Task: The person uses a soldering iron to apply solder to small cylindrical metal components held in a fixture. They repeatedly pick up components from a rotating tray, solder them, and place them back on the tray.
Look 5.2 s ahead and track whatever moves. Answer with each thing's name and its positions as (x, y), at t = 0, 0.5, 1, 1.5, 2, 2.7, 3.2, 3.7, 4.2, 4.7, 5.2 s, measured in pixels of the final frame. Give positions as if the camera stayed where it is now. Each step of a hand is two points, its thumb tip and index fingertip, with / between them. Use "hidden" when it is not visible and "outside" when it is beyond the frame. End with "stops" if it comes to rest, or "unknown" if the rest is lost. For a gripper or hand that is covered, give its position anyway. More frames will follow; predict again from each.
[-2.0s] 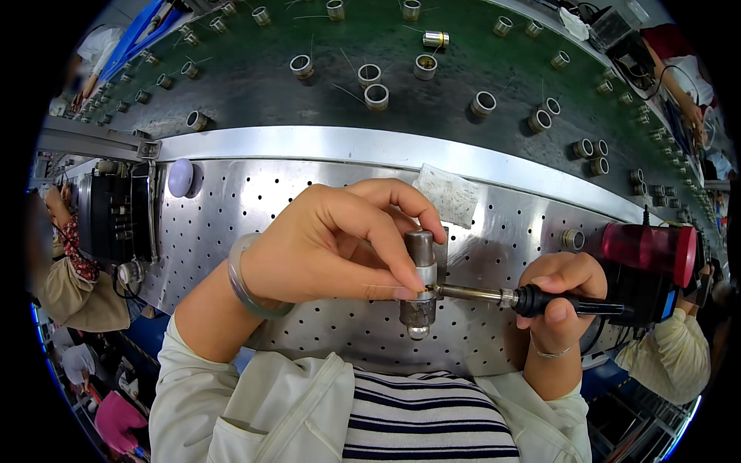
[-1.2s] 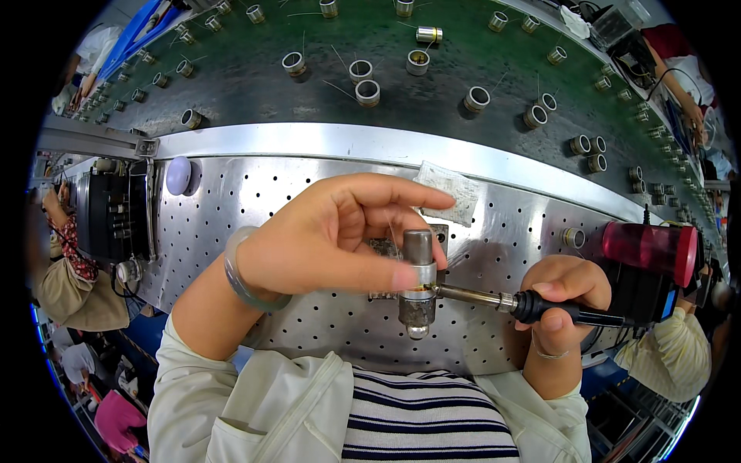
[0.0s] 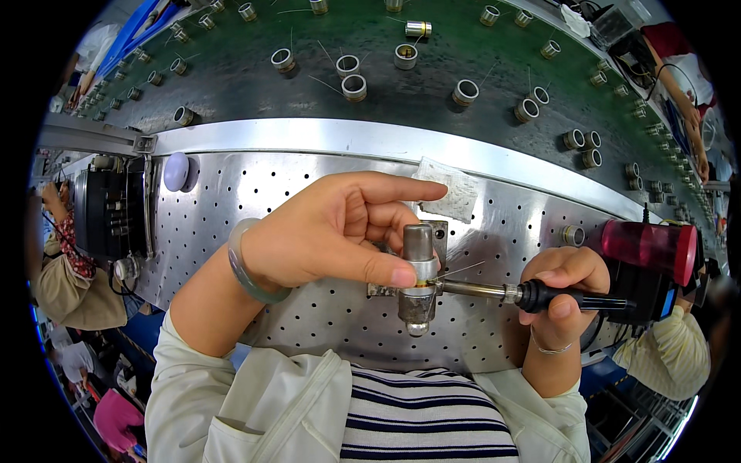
black-handled soldering iron: (534, 296) (530, 297) (530, 303) (518, 307) (503, 291) (624, 418) (620, 454) (614, 346) (555, 316) (539, 306) (531, 306)
small metal cylinder with wires: (418, 255) (419, 256) (415, 255) (412, 255) (407, 247) (170, 71) (182, 68) stops
small metal cylinder with wires: (282, 60) (282, 60) (282, 60) (282, 60) (282, 60) (282, 60) (143, 98) (419, 238) (420, 264) (419, 255) (415, 255)
right hand: (551, 308)/(550, 278) (548, 308)/(550, 278) (545, 316)/(548, 285) (534, 322)/(541, 287) (523, 300)/(529, 276) (671, 426)/(650, 375) unknown

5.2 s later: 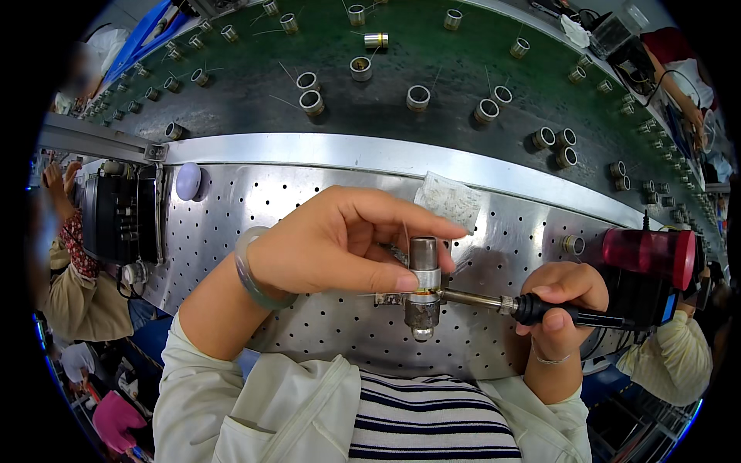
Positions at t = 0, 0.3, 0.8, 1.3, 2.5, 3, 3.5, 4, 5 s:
black-handled soldering iron: (529, 309) (530, 310) (546, 304) (534, 299) (523, 308) (520, 313) (529, 299) (591, 395) (589, 427)
small metal cylinder with wires: (425, 265) (425, 266) (423, 265) (424, 265) (425, 265) (424, 263) (425, 258) (221, 71) (197, 83)
small metal cylinder with wires: (307, 82) (307, 82) (307, 82) (307, 82) (307, 82) (307, 82) (307, 82) (307, 82) (228, 94)
left hand: (412, 288)/(453, 233) (418, 289)/(453, 214) (417, 293)/(454, 210) (414, 289)/(448, 214) (419, 291)/(443, 213) (416, 292)/(441, 212) (425, 285)/(448, 208) (174, 64)/(168, 47) (174, 100)/(163, 74)
right hand: (542, 318)/(548, 294) (538, 321)/(548, 294) (566, 309)/(563, 288) (551, 305)/(549, 283) (533, 320)/(542, 293) (529, 326)/(538, 294) (543, 305)/(549, 283) (638, 402)/(621, 363) (633, 435)/(619, 394)

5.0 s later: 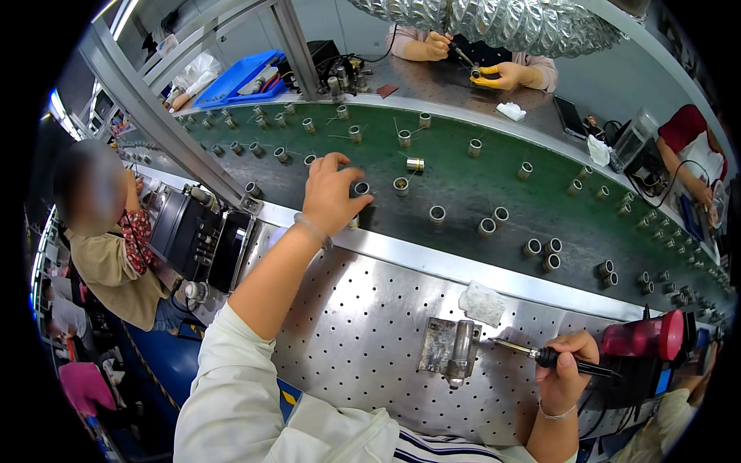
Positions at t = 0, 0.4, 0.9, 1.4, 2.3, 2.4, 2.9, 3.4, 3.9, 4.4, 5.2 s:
black-handled soldering iron: (546, 357) (548, 349) (549, 342) (550, 336) (532, 333) (531, 334) (529, 336) (536, 334) (529, 334) (525, 336) (514, 336)
small metal cylinder with wires: (361, 190) (376, 219) (450, 285) (481, 321) (484, 314) (483, 315) (479, 318) (479, 317) (477, 318) (476, 319) (467, 318)
left hand: (365, 197)/(360, 177) (382, 222)/(372, 215) (447, 290)/(455, 276) (489, 324)/(498, 310) (479, 325)/(483, 315) (478, 325)/(483, 316) (480, 320)/(497, 296) (477, 320)/(496, 286) (475, 324)/(491, 294) (475, 325)/(491, 294) (468, 324)/(482, 294)

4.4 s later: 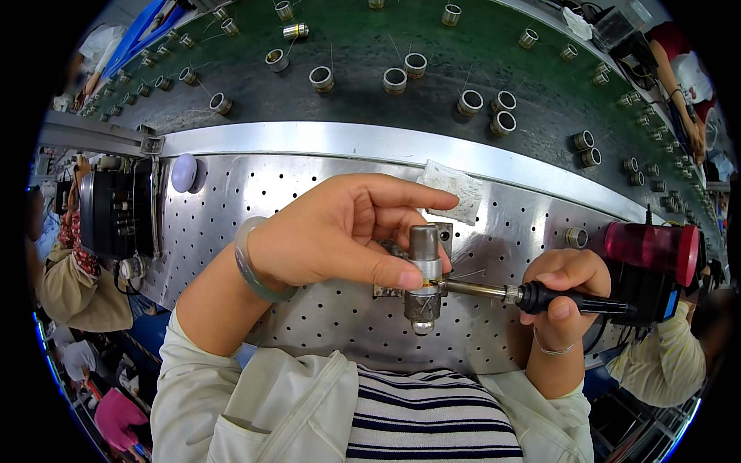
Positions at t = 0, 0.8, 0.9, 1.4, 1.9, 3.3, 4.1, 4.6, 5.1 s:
black-handled soldering iron: (534, 297) (511, 298) (511, 293) (589, 399) outside hidden (638, 452) (649, 414) (635, 325)
small metal cylinder with wires: (425, 255) (418, 252) (418, 249) (328, 134) (178, 76) (188, 74) stops
small metal cylinder with wires: (295, 31) (295, 31) (295, 31) (295, 31) (295, 31) (262, 9) (273, 13) stops
small metal cylinder with wires: (321, 79) (321, 79) (321, 79) (321, 79) (321, 79) (321, 79) (237, 108) (252, 103) (270, 99)
small metal cylinder with wires: (395, 80) (395, 80) (395, 80) (395, 80) (395, 80) (395, 80) (395, 80) (291, 57) (430, 234)
left hand: (417, 287)/(449, 201) (401, 283)/(431, 201) (405, 278)/(433, 199) (207, 152)/(211, 87) (99, 94)/(90, 86) outside (186, 114)/(182, 73) (245, 37)/(227, 2) (462, 278)/(486, 240)
right hand: (548, 308)/(551, 281) (522, 310)/(531, 281) (526, 300)/(532, 277) (640, 405)/(620, 366) unknown

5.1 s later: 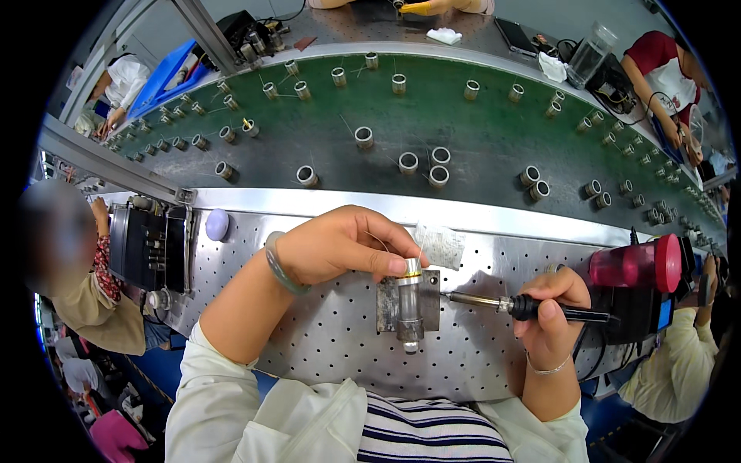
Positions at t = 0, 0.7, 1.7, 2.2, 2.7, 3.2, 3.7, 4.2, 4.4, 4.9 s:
black-handled soldering iron: (523, 307) (478, 300) (469, 301) (479, 298) (473, 298) (479, 294) (474, 293) (471, 300) stops
left hand: (403, 276)/(420, 263) (398, 296)/(404, 278) (396, 287)/(424, 247) (393, 294)/(421, 241) stops
right hand: (544, 303)/(537, 295) (488, 301)/(492, 289) (475, 306)/(482, 291) (488, 297)/(493, 287) (484, 303)/(487, 287) (496, 290)/(493, 285) (483, 294)/(485, 283) (478, 304)/(483, 289) stops

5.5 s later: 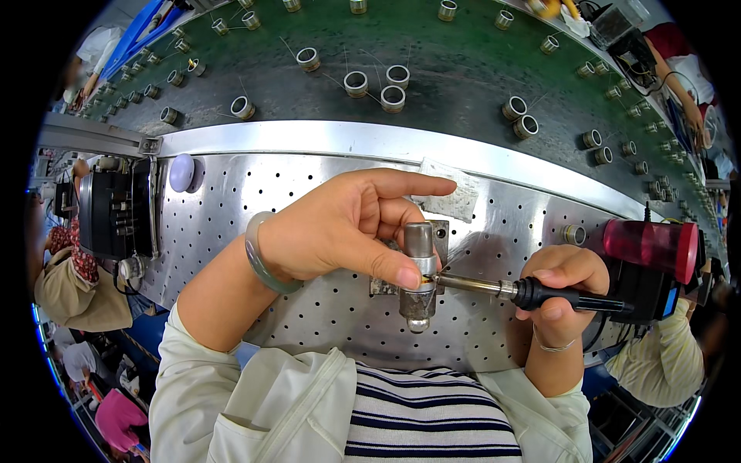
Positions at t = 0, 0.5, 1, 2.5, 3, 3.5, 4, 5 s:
black-handled soldering iron: (529, 294) (530, 289) (581, 431) (547, 307) (535, 300) (527, 302) (529, 304) (530, 298)
small metal cylinder with wires: (419, 251) (408, 248) (126, 66) (207, 61) stops
small metal cylinder with wires: (308, 59) (308, 59) (308, 59) (430, 265) (424, 254) (419, 256) stops
left hand: (419, 286)/(448, 191) (406, 284)/(441, 185) (145, 63)/(139, 55) (421, 293)/(445, 250) (406, 295)/(410, 276) (400, 295)/(409, 274) (416, 286)/(455, 197) (404, 290)/(444, 197)
right hand: (537, 310)/(548, 277) (552, 308)/(552, 271) (633, 447)/(626, 384) (566, 311)/(565, 289) (553, 310)/(552, 283) (543, 313)/(548, 286) (539, 315)/(549, 289) (548, 303)/(549, 280)

